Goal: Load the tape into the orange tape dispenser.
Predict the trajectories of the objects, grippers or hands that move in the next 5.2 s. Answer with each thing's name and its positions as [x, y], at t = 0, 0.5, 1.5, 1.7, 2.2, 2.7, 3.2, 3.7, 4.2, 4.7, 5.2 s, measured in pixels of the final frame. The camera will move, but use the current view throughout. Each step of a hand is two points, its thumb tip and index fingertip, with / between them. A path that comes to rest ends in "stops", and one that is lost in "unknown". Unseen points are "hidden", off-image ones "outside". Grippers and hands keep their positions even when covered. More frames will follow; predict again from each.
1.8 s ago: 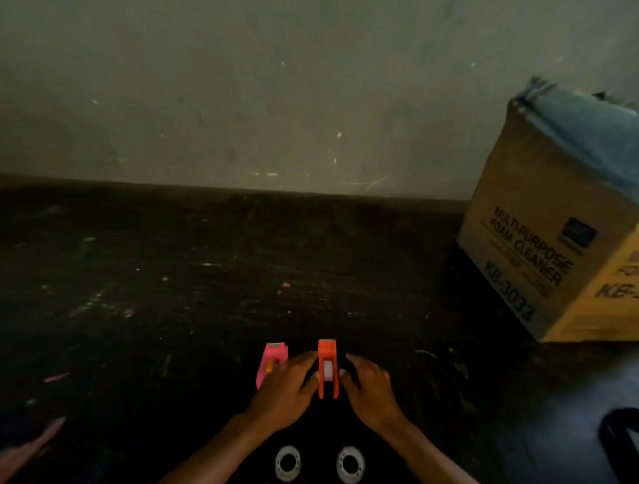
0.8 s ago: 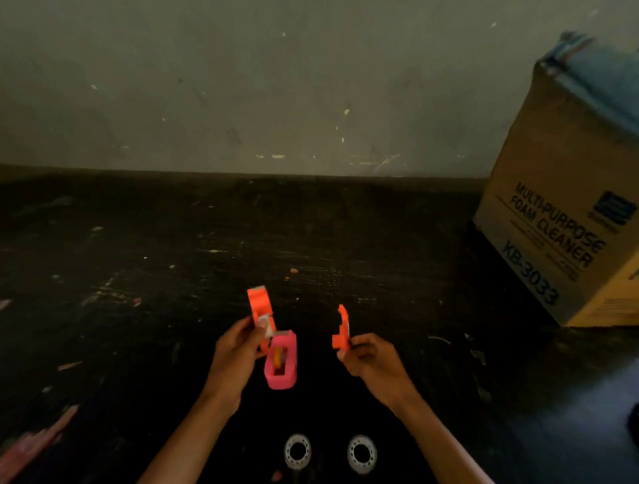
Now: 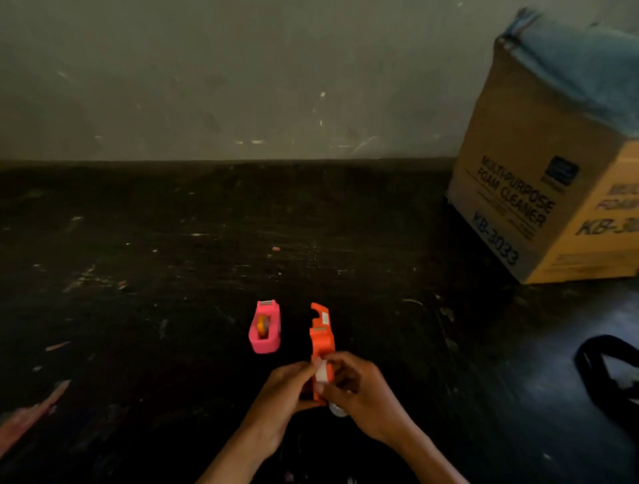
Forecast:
orange tape dispenser body: [321, 365] [295, 369] [303, 356] [287, 342] [280, 333] [308, 341] [293, 336] [299, 347] [302, 347] [306, 323] [320, 314]
orange dispenser side cover: [321, 320] [321, 320] [321, 320] [321, 325] [312, 331] [330, 346] [325, 336] [321, 348] [317, 348] [320, 325] [332, 317]
thin white tape roll: [323, 373] [364, 405] [360, 400] stops
white tape roll: [338, 409] [338, 409] [305, 364] [288, 352] [283, 341] [311, 351] [296, 347] [303, 361] [305, 362] [308, 339] [320, 330]
left hand: [321, 361]/[334, 366] [291, 364]/[302, 373] [297, 354]/[309, 354] [282, 347]/[296, 349] [274, 334]/[286, 333] [302, 337]/[317, 335] [288, 337]/[302, 334] [293, 350]/[306, 345] [296, 350]/[301, 326] [299, 325]/[301, 300] [311, 310]/[317, 288]
right hand: [316, 385]/[313, 363] [355, 420]/[353, 381] [304, 373]/[299, 343] [326, 319]/[323, 317] [308, 338]/[315, 317] [331, 359]/[328, 333] [325, 347]/[323, 322] [319, 359]/[319, 332] [317, 361]/[311, 339] [317, 337]/[310, 320] [322, 309]/[317, 303]

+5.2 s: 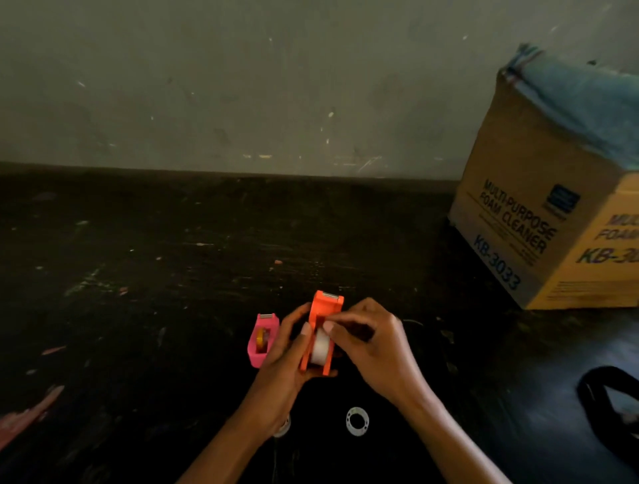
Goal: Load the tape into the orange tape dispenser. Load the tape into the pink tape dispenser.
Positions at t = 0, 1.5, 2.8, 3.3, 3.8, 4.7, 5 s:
orange dispenser side cover: [333, 334] [333, 338] [322, 340] stops
white tape roll: [283, 425] [283, 425] [283, 425] [283, 425] [283, 425] [248, 388] [241, 388]
yellowish tape roll: [261, 339] [261, 339] hidden [256, 342] [302, 408] hidden hidden
small tape spindle: hidden hidden hidden hidden [251, 375] [234, 384] [229, 386]
left hand: [313, 326]/[319, 304] [328, 334]/[323, 339] [265, 353]/[267, 337] [245, 351]/[260, 349] [251, 375]/[254, 373] [230, 385]/[235, 373] [233, 388]/[237, 378]
right hand: [324, 325]/[320, 319] [328, 342]/[320, 333] [259, 328]/[267, 333] [252, 340]/[246, 343] [301, 412]/[295, 393] [239, 400]/[237, 375] [230, 398]/[233, 368]

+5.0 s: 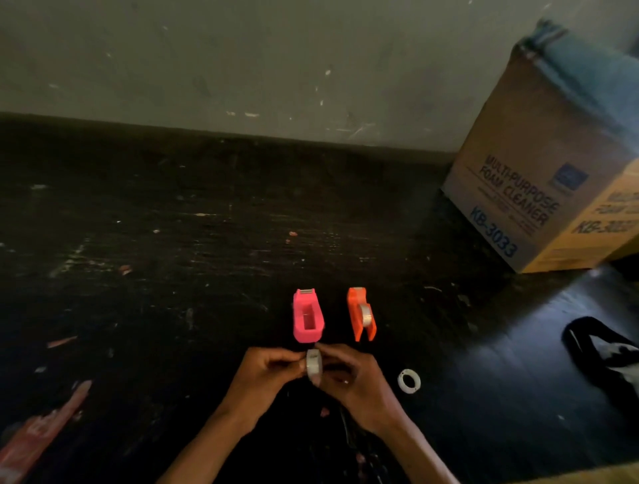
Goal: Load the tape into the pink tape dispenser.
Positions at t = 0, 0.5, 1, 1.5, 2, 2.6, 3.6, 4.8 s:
thin white tape roll: [408, 381] [408, 381] [408, 381] [408, 381] [408, 381] [408, 381] [408, 381] [255, 329]
white tape roll: [313, 364] [309, 343] [309, 309] stops
yellowish tape roll: hidden hidden [354, 387] [354, 387] [354, 387] [354, 387] [354, 387] [209, 334]
left hand: [308, 365]/[315, 356] [303, 347]/[312, 334] [311, 325]/[311, 301] [308, 328]/[310, 304] [309, 327]/[310, 301] [309, 328]/[312, 304] [321, 330]/[321, 304] [219, 339]/[220, 306]
right hand: [315, 376]/[310, 346] [309, 353]/[303, 330] [308, 311]/[304, 292] [311, 317]/[303, 303] [313, 305]/[309, 306] [310, 287]/[307, 287] [338, 282]/[331, 278] [254, 335]/[248, 310]

